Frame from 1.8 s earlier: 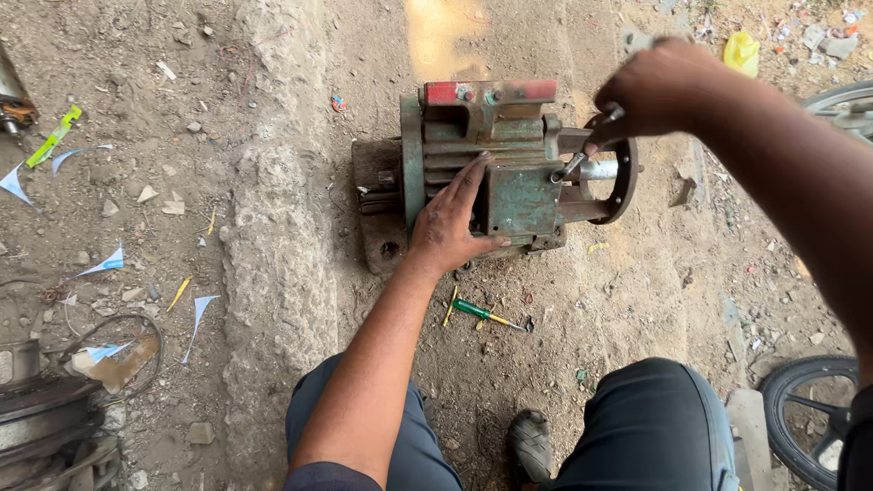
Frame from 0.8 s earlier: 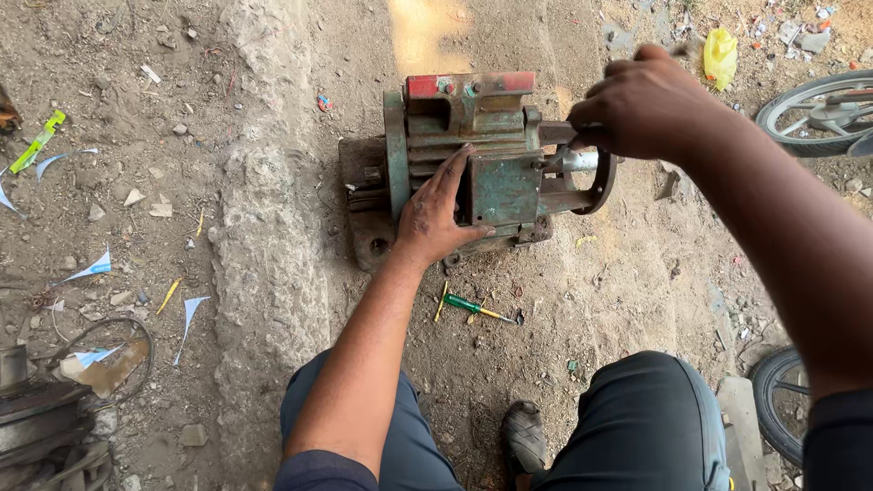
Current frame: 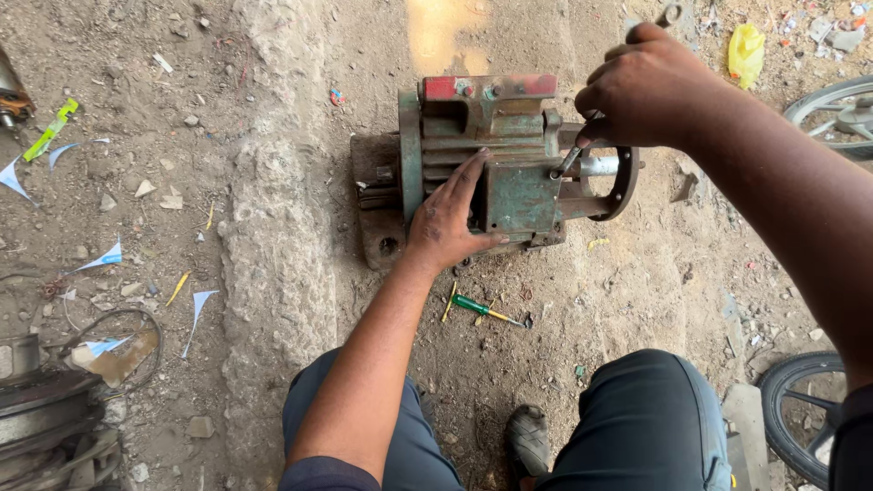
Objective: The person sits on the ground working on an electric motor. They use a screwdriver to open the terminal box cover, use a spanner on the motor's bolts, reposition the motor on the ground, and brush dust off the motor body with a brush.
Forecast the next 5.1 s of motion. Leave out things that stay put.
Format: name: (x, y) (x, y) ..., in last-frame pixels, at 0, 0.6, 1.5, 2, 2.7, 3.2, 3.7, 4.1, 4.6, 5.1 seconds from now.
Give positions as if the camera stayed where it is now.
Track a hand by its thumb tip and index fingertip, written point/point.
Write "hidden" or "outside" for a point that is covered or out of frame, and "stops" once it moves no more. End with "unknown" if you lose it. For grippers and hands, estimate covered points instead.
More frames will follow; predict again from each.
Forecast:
steel ring spanner: (593, 120) (559, 215) (608, 130) (617, 137) (602, 185) (579, 204) (569, 217) (564, 229) (544, 240) (580, 258)
right hand: (584, 139)/(598, 115) (555, 213)/(543, 230) (588, 157)/(611, 128) (597, 161)/(611, 135) (585, 190)/(605, 207) (579, 200)/(575, 206) (564, 207)/(556, 225) (562, 207)/(551, 227) (556, 214)/(538, 220) (594, 255)/(575, 214)

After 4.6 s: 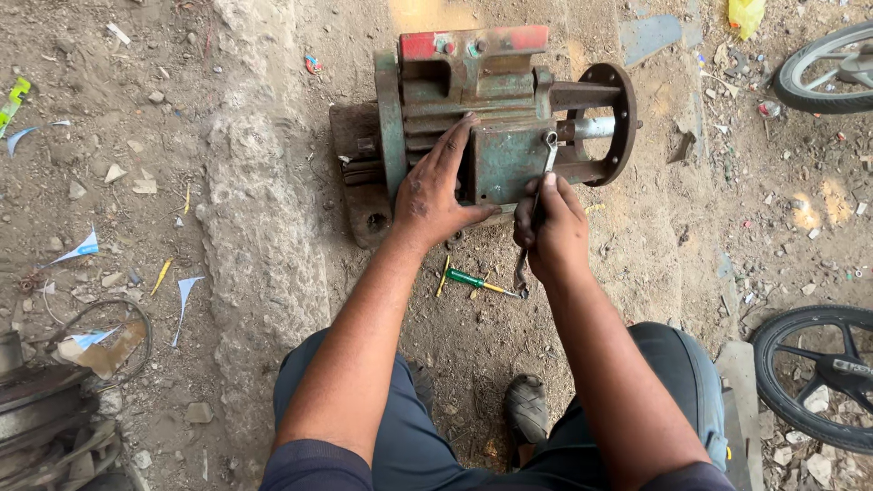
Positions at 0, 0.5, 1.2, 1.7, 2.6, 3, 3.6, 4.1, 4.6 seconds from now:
steel ring spanner: (536, 207) (574, 225) (633, 90) (613, 96) (630, 117) (627, 117) (548, 161) (550, 161) (473, 222)
left hand: (497, 212)/(468, 114) (496, 216)/(467, 114) (496, 217)/(467, 117) (497, 220)/(464, 119) (494, 211)/(462, 109) (487, 195)/(462, 115) (478, 180)/(450, 145) (463, 181)/(448, 155) (479, 265)/(483, 239)
right hand: (549, 179)/(530, 187) (589, 221)/(568, 178) (582, 130)/(582, 119) (582, 131)/(595, 122) (565, 141)/(587, 131) (566, 146)/(580, 125) (531, 173)/(537, 158) (528, 170)/(533, 157) (474, 241)/(477, 229)

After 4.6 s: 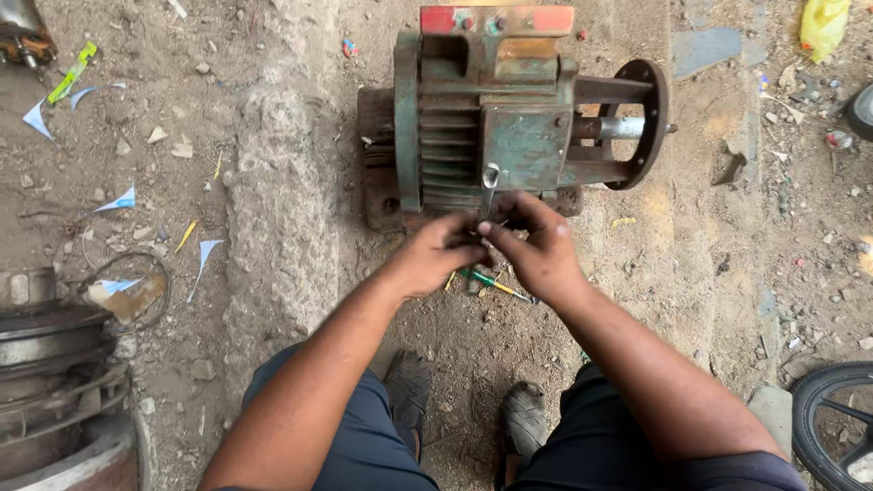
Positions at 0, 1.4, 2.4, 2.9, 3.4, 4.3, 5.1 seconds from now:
green electric motor: (499, 116) (499, 116) (499, 116) (499, 116) (499, 116) (489, 140) (490, 108)
steel ring spanner: (487, 211) (278, 278) (249, 306) (248, 319) (247, 322) stops
green-handled screwdriver: (494, 282) (477, 279) (269, 323) (242, 339) (238, 355) stops
left hand: (488, 256)/(497, 231) (302, 270)/(298, 256) (279, 328)/(268, 311) (248, 344)/(229, 326) (288, 229)/(267, 206) (411, 133)/(391, 137) (416, 104)/(395, 111)
right hand: (485, 231)/(490, 219) (475, 297)/(476, 262) (300, 302)/(278, 288) (454, 274)/(443, 256) (583, 80)/(603, 47) (552, 139)/(574, 107) (546, 121)/(569, 85)

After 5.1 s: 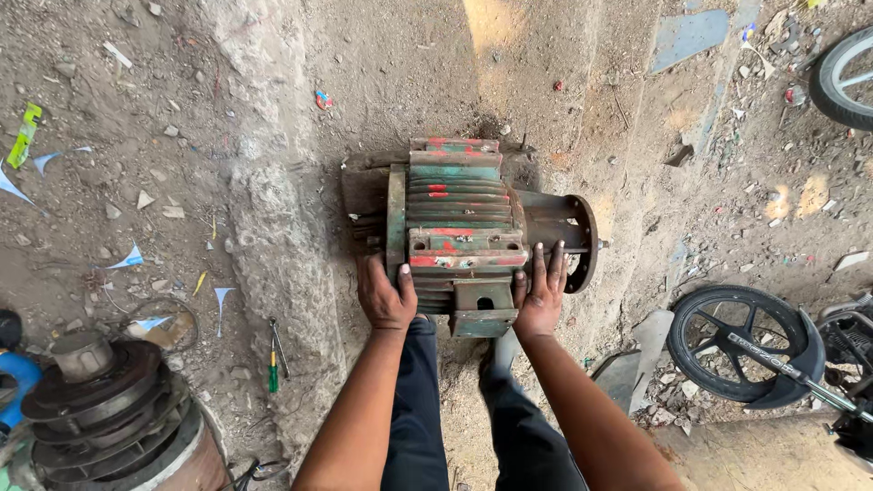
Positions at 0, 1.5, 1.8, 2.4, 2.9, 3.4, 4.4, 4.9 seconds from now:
green electric motor: (471, 237) hidden hidden hidden hidden outside (468, 301) (463, 255)
yellow-handled paintbrush: hidden outside outside outside outside outside (539, 319) (602, 194)
left hand: (409, 251)/(390, 242) outside outside outside outside outside (472, 253)/(377, 281) (459, 227)/(393, 280)
right hand: (515, 252)/(538, 219) outside outside outside outside outside (554, 310)/(487, 284) (597, 187)/(589, 170)

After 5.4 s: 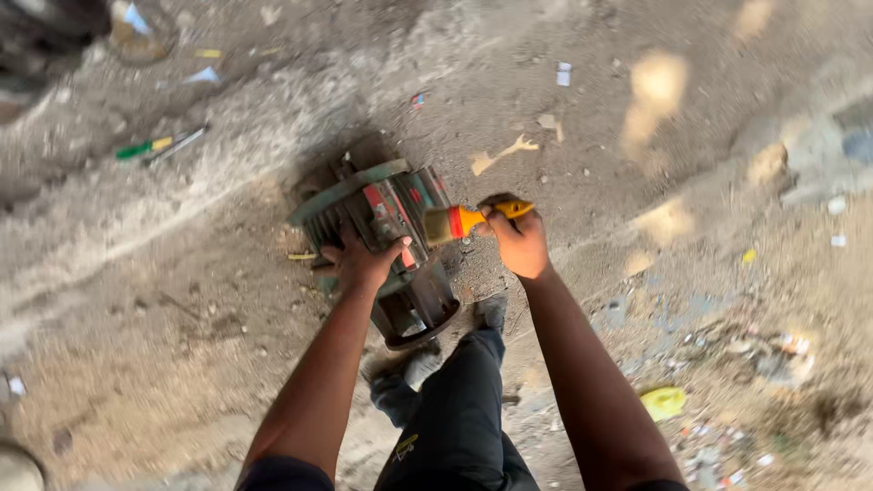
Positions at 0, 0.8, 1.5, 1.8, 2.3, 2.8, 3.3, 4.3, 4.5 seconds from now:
yellow-handled paintbrush: (471, 220) (432, 200) (425, 186) (423, 205) (442, 204) (466, 190) (442, 216) (471, 231) (518, 210)
left hand: (416, 239)/(339, 213) (363, 219)/(354, 214) (361, 225)/(353, 223) (360, 224)/(352, 221) (362, 225)/(354, 223) stops
right hand: (485, 205)/(478, 198) (425, 174)/(419, 179) (442, 204)/(438, 208) (438, 209)/(436, 214) (430, 209)/(423, 194) (431, 199)/(424, 203) (403, 227)/(400, 225) (488, 246)/(502, 239) (532, 224)/(523, 206)

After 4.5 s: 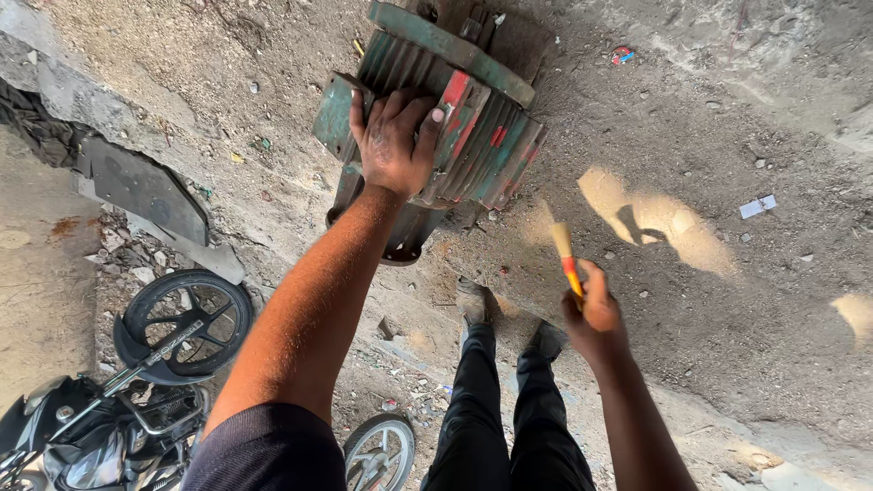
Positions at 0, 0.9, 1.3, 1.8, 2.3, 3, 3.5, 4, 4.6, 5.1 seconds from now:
yellow-handled paintbrush: (570, 269) (521, 173) (527, 150) (478, 210) (513, 145) (472, 240) (528, 203) (525, 154) (498, 255) (557, 159)
left hand: (435, 115)/(432, 103) (432, 110)/(429, 99) (433, 111)/(430, 101) (434, 115)/(430, 103) (434, 114)/(430, 103) (434, 108)/(432, 99) (446, 95)/(433, 98) (462, 105)/(423, 101) stops
right hand: (564, 290)/(579, 267) (513, 151)/(508, 146) (507, 183)/(503, 173) (452, 236)/(452, 227) (511, 161)/(519, 151) (472, 232)/(483, 227) (517, 193)/(522, 185) (508, 190)/(510, 183) (498, 230)/(500, 218) (527, 197)/(529, 182)

